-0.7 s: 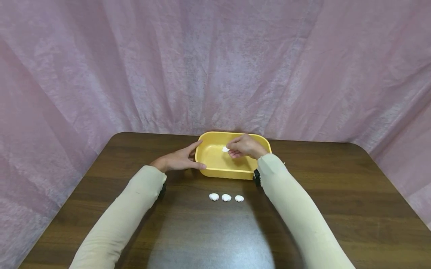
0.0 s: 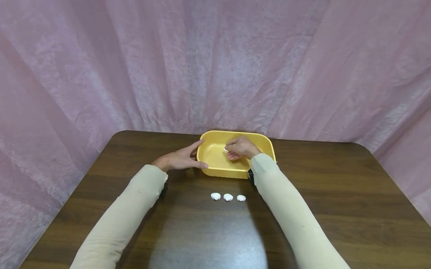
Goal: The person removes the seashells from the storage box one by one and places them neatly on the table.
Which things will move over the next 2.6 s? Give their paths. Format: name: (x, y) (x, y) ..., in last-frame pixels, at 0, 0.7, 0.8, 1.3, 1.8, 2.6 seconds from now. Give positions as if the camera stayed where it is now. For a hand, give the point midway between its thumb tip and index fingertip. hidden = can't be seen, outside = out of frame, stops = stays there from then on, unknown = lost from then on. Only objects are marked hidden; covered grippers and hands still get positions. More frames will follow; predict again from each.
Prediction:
white ribbed seashell: (226, 150) (227, 157) (227, 158) (229, 160) (230, 163) (237, 158)
right hand: (224, 147) (224, 158) (224, 159) (225, 162) (227, 164) (234, 161)

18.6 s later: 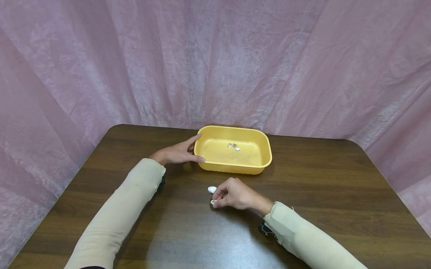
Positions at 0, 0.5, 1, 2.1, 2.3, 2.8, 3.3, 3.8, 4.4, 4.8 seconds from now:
right hand: (212, 205) (212, 206) (213, 204) (212, 201) (212, 201) (212, 201) (211, 200) (223, 188) (231, 168) (233, 157)

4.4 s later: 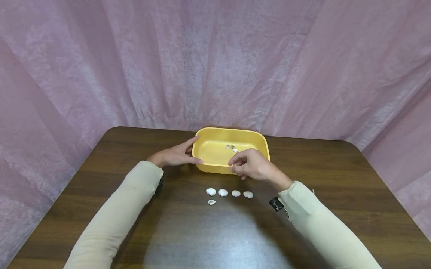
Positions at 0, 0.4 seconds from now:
right hand: (229, 169) (231, 159)

